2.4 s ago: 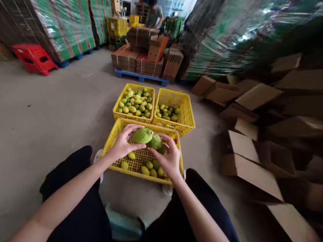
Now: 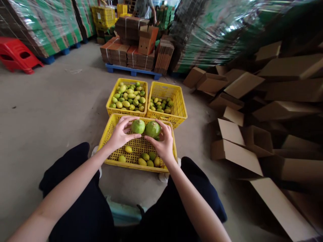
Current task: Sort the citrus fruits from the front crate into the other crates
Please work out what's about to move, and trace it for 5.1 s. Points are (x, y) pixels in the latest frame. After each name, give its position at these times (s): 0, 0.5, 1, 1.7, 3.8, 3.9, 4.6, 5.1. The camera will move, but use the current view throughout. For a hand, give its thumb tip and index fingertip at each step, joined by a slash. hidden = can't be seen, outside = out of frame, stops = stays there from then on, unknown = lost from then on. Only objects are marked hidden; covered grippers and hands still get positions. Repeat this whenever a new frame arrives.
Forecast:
light green oval citrus: (138, 126) (135, 131) (131, 128) (133, 130) (142, 96) (142, 96) hidden hidden
large bumpy dark green citrus: (152, 130) (148, 134) (151, 134) (150, 134) (183, 130) (182, 130) (152, 155) (163, 126)
left hand: (142, 137)/(139, 119) (141, 129)/(139, 125) (131, 120)/(137, 122) (131, 117)/(139, 125) (134, 85)/(133, 87) (133, 96)/(131, 97) (123, 142)/(122, 143) (116, 154)/(121, 151)
right hand: (145, 135)/(156, 121) (143, 133)/(145, 131) (157, 123)/(148, 128) (158, 121)/(145, 127) (195, 130)/(195, 123) (193, 129)/(193, 122) (153, 144)/(157, 145) (164, 132)/(161, 130)

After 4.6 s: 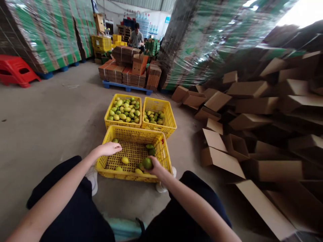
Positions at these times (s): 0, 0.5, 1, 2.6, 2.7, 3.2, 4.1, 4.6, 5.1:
large bumpy dark green citrus: (148, 163) (156, 135) (163, 112) stops
round green citrus: (116, 147) (116, 147) (116, 147) (159, 156) (158, 157) (159, 159) (148, 141) (150, 142) (151, 141)
yellow lemon: (125, 160) (125, 160) (125, 160) (125, 160) (125, 160) (124, 159) (139, 137) stops
left hand: (122, 150)/(121, 152) (116, 162)/(121, 159) unknown
right hand: (149, 151)/(153, 152) (158, 140)/(155, 139) (157, 144)/(155, 144) (158, 142)/(158, 145) (158, 142)/(158, 145) (158, 142)/(159, 146) (149, 144)/(152, 136) (146, 143)/(151, 134) (146, 143)/(152, 133)

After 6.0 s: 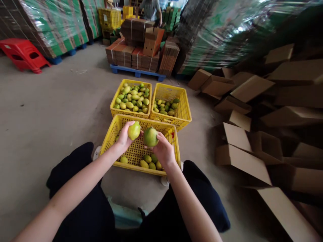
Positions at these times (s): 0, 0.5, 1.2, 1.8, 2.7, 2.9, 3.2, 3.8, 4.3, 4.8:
round green citrus: (150, 137) (143, 135) (134, 132) (138, 134) (138, 129) (143, 129) (142, 124) (140, 132) (139, 127) (147, 131)
yellow lemon: (134, 130) (140, 139) (149, 134) (148, 137) (159, 132) (162, 130) (161, 130) (155, 134) (162, 131) (160, 135)
left hand: (135, 121)/(139, 126) (140, 131)/(143, 132) (133, 122)/(138, 127) (138, 125)/(138, 129) (134, 121)/(146, 125) (139, 119)/(149, 128) (150, 130)/(143, 117) (139, 125)/(144, 125) (138, 117)/(145, 121) (147, 118)/(148, 118)
right hand: (156, 135)/(154, 134) (133, 142)/(140, 133) (139, 139)/(147, 126) (146, 130)/(146, 132) (160, 127)/(155, 126) (171, 123)/(154, 127) (152, 135)/(165, 125) (152, 138)/(157, 124) (168, 126)/(165, 121) (168, 125)/(158, 121)

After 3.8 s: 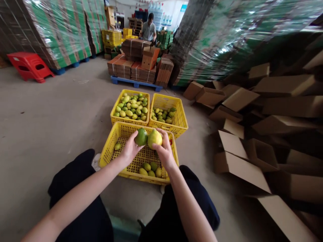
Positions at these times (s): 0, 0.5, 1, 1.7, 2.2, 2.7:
round green citrus: (141, 137) (140, 133) (147, 137) (147, 136) (144, 139) (126, 138)
yellow lemon: (154, 139) (161, 138) (160, 141) (160, 140) (157, 141) (146, 121)
left hand: (140, 130)/(144, 131) (138, 123)/(145, 127) (147, 125)/(148, 124) (149, 126)/(149, 125) (144, 130)/(145, 128) (129, 131)/(130, 130)
right hand: (152, 143)/(157, 129) (166, 132)/(163, 127) (166, 131)/(157, 127) (167, 131)/(160, 129) (162, 134)/(158, 132) (148, 111)/(146, 115)

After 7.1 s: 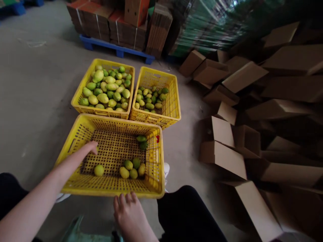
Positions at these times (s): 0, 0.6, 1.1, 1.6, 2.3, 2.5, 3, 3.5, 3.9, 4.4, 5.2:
pale yellow-green citrus: hidden (60, 171) (51, 166) (60, 164) (88, 163) (78, 177) (60, 174) (84, 178) (81, 175) (86, 164) (89, 155)
green and yellow citrus: (129, 165) (129, 165) (129, 165) (128, 167) (125, 176) (120, 183) (108, 175) (118, 177) (117, 173) (112, 175) (120, 165)
right hand: (115, 206)/(115, 196) (103, 214)/(101, 202) (135, 169)/(136, 166) unknown

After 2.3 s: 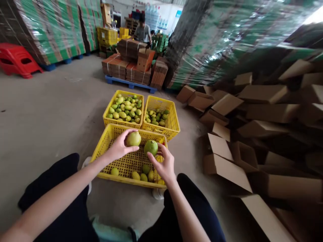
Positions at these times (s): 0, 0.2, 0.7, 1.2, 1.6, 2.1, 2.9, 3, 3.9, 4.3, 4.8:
green and yellow citrus: (151, 148) (150, 148) (143, 146) (149, 145) (149, 142) (147, 142) (147, 145) (146, 144) (144, 145) (143, 145) (145, 145)
left hand: (137, 147)/(135, 134) (137, 151)/(134, 136) (137, 142)/(126, 128) (141, 150)/(138, 134) (141, 146)/(139, 130) (135, 138)/(136, 130) (128, 131)/(136, 135) (129, 130)/(136, 137) (135, 149)/(138, 126) (130, 132)/(130, 134) (128, 133)/(134, 130)
right hand: (148, 151)/(152, 145) (146, 153)/(152, 143) (141, 150)/(142, 143) (145, 149)/(150, 140) (144, 147)/(151, 137) (147, 144)/(151, 138) (150, 136)/(145, 138) (148, 136)/(146, 139) unknown

